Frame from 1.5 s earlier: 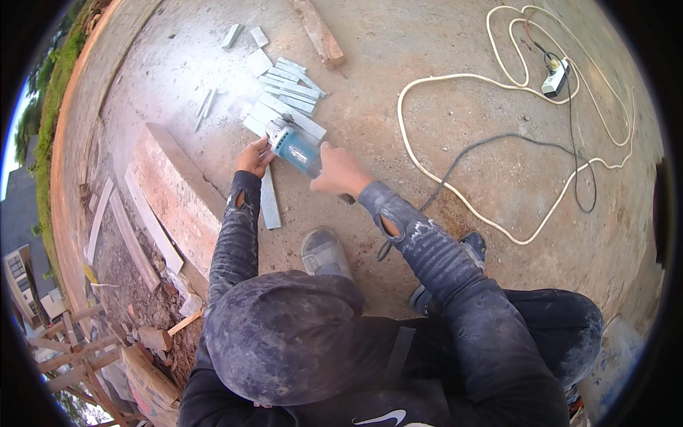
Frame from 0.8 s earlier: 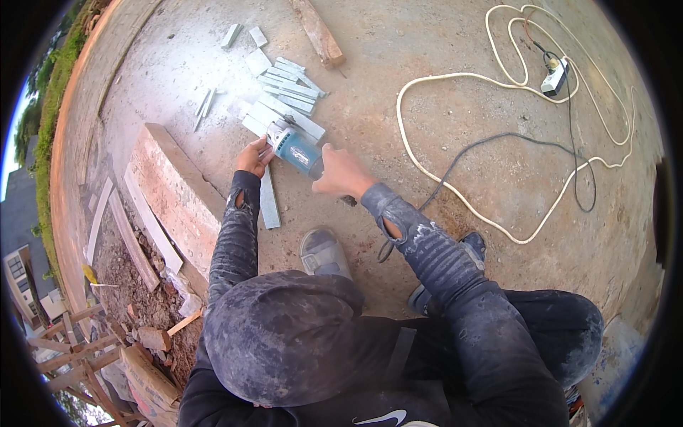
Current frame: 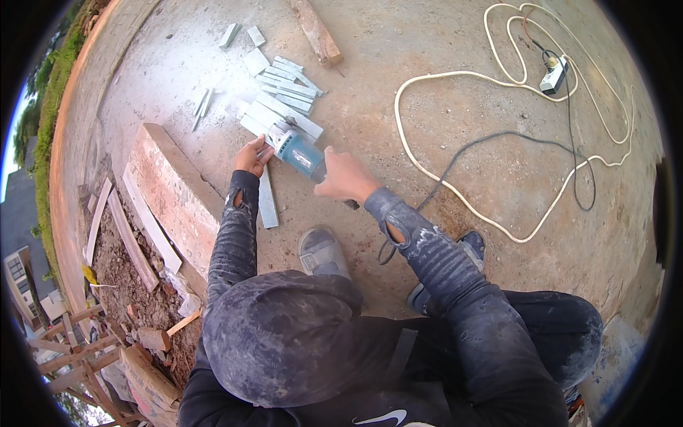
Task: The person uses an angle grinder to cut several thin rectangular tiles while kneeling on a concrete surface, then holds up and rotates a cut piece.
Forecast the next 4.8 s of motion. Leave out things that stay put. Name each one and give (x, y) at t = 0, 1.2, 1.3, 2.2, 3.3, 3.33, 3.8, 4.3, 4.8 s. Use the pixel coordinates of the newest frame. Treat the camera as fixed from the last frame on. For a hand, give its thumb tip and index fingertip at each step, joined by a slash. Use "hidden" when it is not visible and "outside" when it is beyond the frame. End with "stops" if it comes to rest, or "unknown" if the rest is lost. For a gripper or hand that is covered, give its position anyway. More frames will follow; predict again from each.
teal angle grinder: (299, 153) (308, 160) (310, 160) (318, 166) (389, 104) (390, 104) (372, 100) (354, 104) (345, 105)
wide pale grey rectangular tile: (268, 125) (270, 125) (271, 125) (272, 128) (285, 137) (286, 135) (279, 131) (284, 136) (283, 129)
left hand: (260, 134)/(264, 136) (261, 134)/(265, 136) (261, 134)/(265, 136) (261, 133)/(264, 136) (265, 146)/(279, 113) (267, 146)/(278, 114) (293, 136)/(261, 137) (277, 143)/(280, 152) (277, 138)/(277, 144)
right hand: (325, 187)/(334, 162) (333, 191)/(343, 169) (334, 192)/(344, 169) (341, 199)/(346, 169) (388, 142)/(398, 124) (390, 143)/(400, 125) (374, 142)/(385, 122) (361, 145)/(371, 123) (354, 146)/(363, 125)

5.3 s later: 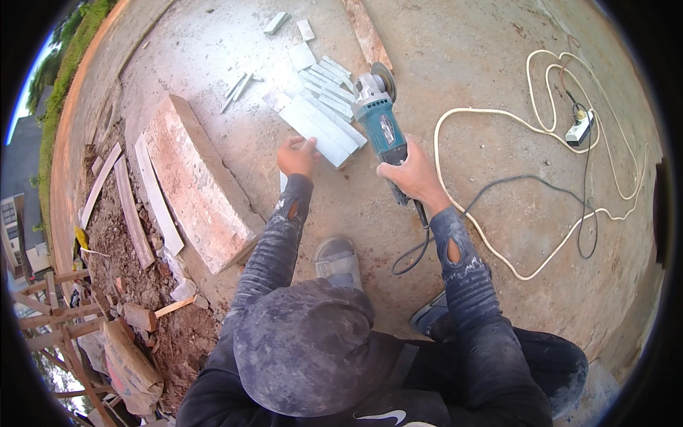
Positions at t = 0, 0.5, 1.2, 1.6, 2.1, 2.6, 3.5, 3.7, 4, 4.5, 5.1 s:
teal angle grinder: (381, 125) (378, 124) (375, 124) (375, 124) (379, 123) (375, 122) (344, 121) (314, 122) (287, 120) stops
left hand: (313, 138)/(304, 139) (314, 136)/(303, 134) (316, 137)/(309, 137) (305, 133)/(293, 126) (334, 145)/(309, 130) (343, 158)/(319, 141) (326, 147)/(307, 129) (321, 151)/(309, 133) (313, 159)/(307, 144) stops
right hand: (384, 167)/(393, 146) (380, 166)/(391, 146) (378, 167)/(389, 144) (377, 167)/(388, 146) (382, 166)/(393, 144) (377, 164)/(387, 143) (357, 163)/(365, 139) (333, 158)/(345, 134) (306, 154)/(317, 124) stops

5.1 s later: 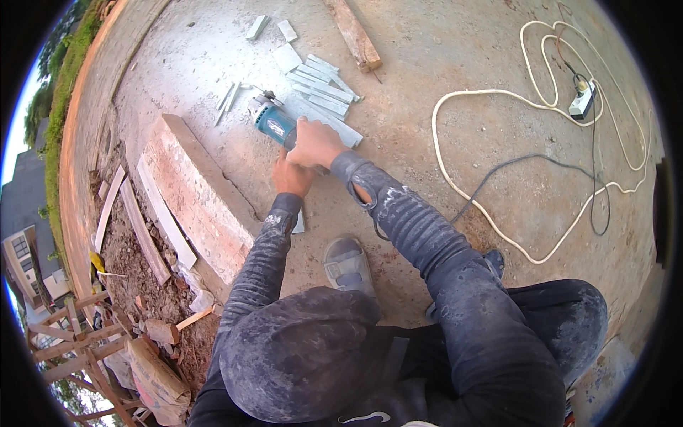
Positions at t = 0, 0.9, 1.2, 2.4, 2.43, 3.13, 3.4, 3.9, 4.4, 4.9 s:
teal angle grinder: (277, 125) (278, 125) (279, 125) (284, 129) (284, 129) (286, 132) (288, 132) (291, 133) (295, 136) (300, 138)

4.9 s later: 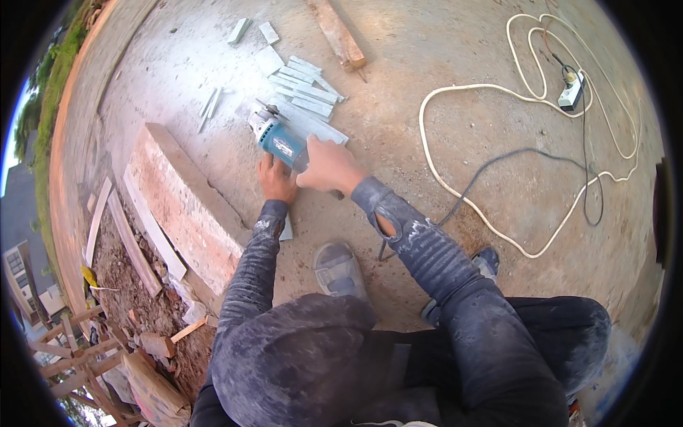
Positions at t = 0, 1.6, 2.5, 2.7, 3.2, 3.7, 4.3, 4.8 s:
teal angle grinder: (284, 142) (295, 151) (302, 156) (303, 157) (308, 159) (309, 161) (314, 165) (320, 168)
right hand: (307, 176)/(317, 149) (322, 182)/(330, 158) (329, 188)/(338, 164) (331, 190)/(339, 165) (335, 194)/(343, 168) (337, 195)/(345, 170) (342, 199)/(350, 174) (347, 204)/(355, 176)

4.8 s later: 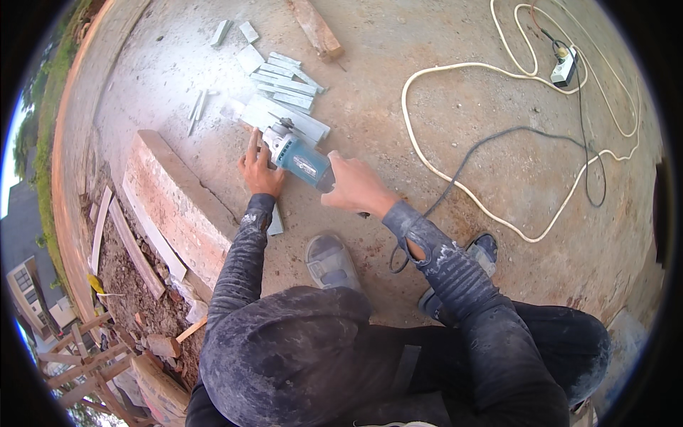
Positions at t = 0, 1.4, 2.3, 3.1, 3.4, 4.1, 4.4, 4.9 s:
teal angle grinder: (302, 160) (315, 169) (325, 176) (328, 178) (328, 178) (319, 172) (315, 169) (311, 165)
right hand: (331, 194)/(339, 166) (346, 204)/(352, 175) (355, 210)/(357, 177) (358, 211)/(361, 177) (358, 210)/(361, 178) (351, 205)/(354, 173) (347, 203)/(351, 171) (342, 198)/(347, 171)

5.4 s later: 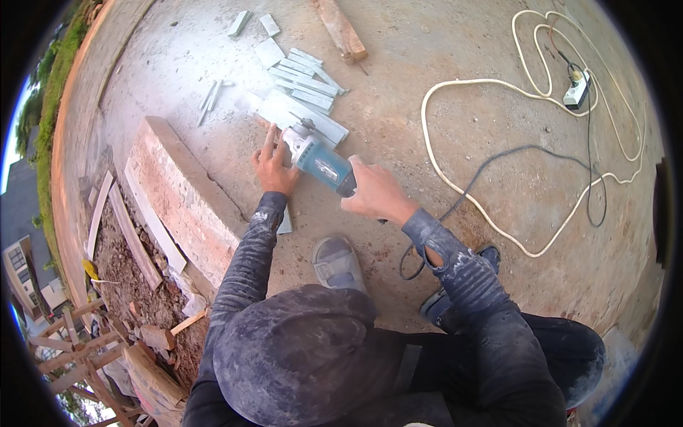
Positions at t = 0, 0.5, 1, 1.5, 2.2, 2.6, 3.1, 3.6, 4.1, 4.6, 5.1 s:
teal angle grinder: (321, 162) (316, 159) (313, 155) (308, 149) (299, 143) (297, 140) (294, 139) (286, 135) (279, 130) (273, 127) (267, 125)
left hand: (298, 155)/(286, 132) (296, 156)/(285, 144) (295, 158)/(283, 147) (296, 159)/(288, 139) (298, 161)/(288, 143) (297, 160)/(286, 145) (298, 157)/(288, 148) (296, 159)/(288, 149) (299, 159)/(288, 148) (300, 160)/(290, 148) (296, 162)/(289, 153)
right hand: (352, 199)/(359, 170) (347, 193)/(354, 168) (343, 188)/(351, 165) (338, 184)/(345, 155) (330, 177)/(338, 147) (327, 174)/(336, 150) (324, 171)/(334, 147) (317, 169)/(327, 144) (310, 165)/(318, 138) (303, 159)/(310, 137) (296, 156)/(304, 135)

